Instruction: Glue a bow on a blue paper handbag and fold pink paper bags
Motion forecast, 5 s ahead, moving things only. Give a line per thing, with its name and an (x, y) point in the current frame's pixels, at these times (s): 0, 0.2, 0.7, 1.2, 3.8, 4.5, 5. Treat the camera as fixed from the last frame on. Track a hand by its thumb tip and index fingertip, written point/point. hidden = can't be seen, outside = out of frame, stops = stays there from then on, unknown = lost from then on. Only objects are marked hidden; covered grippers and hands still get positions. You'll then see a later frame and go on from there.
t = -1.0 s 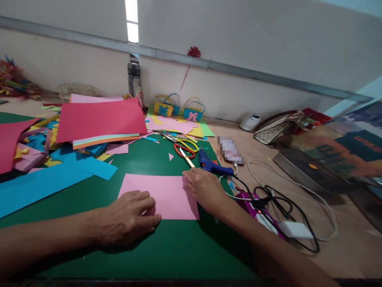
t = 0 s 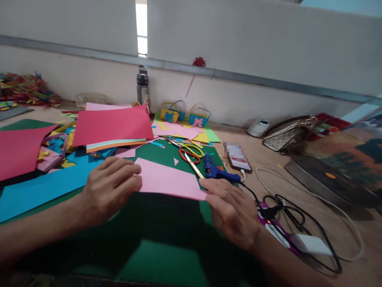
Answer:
pink paper sheet with fold creases: (167, 180) (165, 189) (163, 195) (165, 192) (168, 190) (163, 194) (162, 194)
left hand: (137, 181)/(140, 187) (137, 197)/(143, 199) (140, 217)/(142, 223) (141, 199)/(147, 197) (160, 245)/(168, 202) (158, 244)/(168, 207) (159, 246)/(168, 210)
right hand: (211, 201)/(200, 202) (207, 220)/(193, 219) (189, 230)/(187, 239) (182, 202)/(194, 213) (182, 200)/(187, 213) (196, 204)/(197, 216) (196, 208)/(201, 220)

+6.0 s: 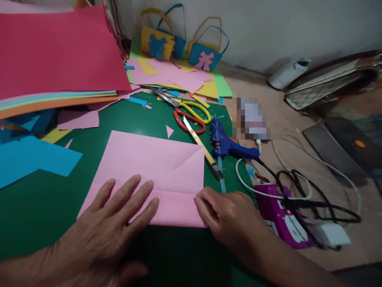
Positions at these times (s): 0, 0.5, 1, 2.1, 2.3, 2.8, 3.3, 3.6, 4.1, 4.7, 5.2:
pink paper sheet with fold creases: (150, 179) (161, 179) (162, 179) (151, 178) (151, 178) (150, 179) (150, 184) (151, 187) (154, 183) (150, 183) (144, 194)
left hand: (145, 255)/(158, 202) (149, 264)/(159, 196) (142, 257)/(160, 200) (142, 251)/(161, 203) (143, 262)/(162, 204) (147, 286)/(168, 214) (146, 283)/(167, 222) outside/(174, 225) (129, 276)/(150, 218) (68, 236)/(90, 213) (127, 259)/(137, 231)

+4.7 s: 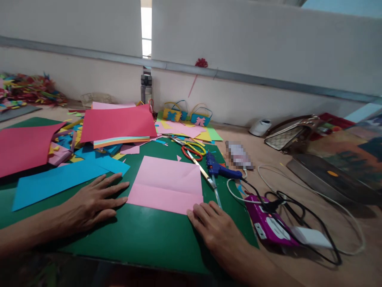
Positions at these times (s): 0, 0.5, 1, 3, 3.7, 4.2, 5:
pink paper sheet with fold creases: (167, 185) (165, 187) (163, 186) (163, 190) (168, 182) (171, 175) (165, 179)
left hand: (116, 213)/(129, 202) (155, 217)/(161, 205) (159, 252)/(172, 219) (121, 233)/(138, 217) (121, 203)/(123, 203) (165, 201)/(171, 201) (143, 165)/(138, 168)
right hand: (198, 223)/(188, 213) (187, 219)/(174, 207) (190, 222)/(175, 214) (201, 223)/(190, 219) (199, 215)/(196, 216) (191, 217)/(189, 218) (200, 185)/(191, 180)

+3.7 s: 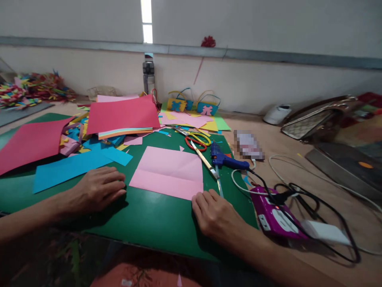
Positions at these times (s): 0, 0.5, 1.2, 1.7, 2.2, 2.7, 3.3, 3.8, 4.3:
pink paper sheet with fold creases: (169, 171) (172, 165) (165, 168) (170, 180) (170, 188) (170, 183) stops
left hand: (123, 189)/(125, 190) (166, 190)/(172, 190) (143, 155)/(140, 158) (143, 147)/(148, 147) unknown
right hand: (199, 204)/(197, 205) (191, 205)/(189, 206) (201, 175)/(192, 169) (192, 201)/(188, 205) (187, 210)/(189, 222) (187, 185)/(190, 193) (184, 183)/(188, 192) (184, 181)/(186, 189) (184, 179)/(185, 187)

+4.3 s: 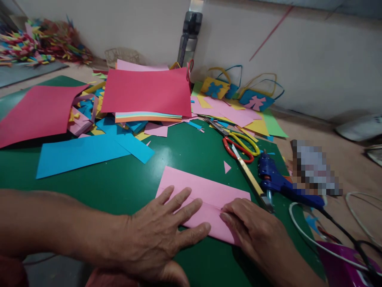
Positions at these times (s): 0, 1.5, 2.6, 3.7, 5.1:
left hand: outside/(211, 225) outside/(207, 230) outside/(213, 240) outside/(213, 237) (201, 218)/(216, 200)
right hand: (225, 209)/(223, 216) (226, 213)/(225, 218) (231, 257)/(214, 226) (240, 274)/(227, 246) (230, 247)/(221, 242)

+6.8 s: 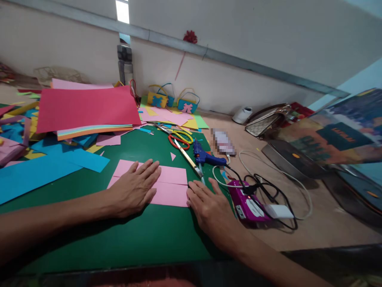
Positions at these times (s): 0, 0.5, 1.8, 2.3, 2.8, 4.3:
left hand: (154, 187)/(161, 171) (160, 198)/(162, 171) (157, 196)/(164, 174) (157, 198)/(164, 174) (158, 195)/(162, 172) (132, 189)/(124, 166)
right hand: (191, 196)/(185, 192) (179, 213)/(168, 203) (167, 212)/(163, 206) (179, 218)/(176, 212) (200, 218)/(189, 210) (175, 189)/(181, 181)

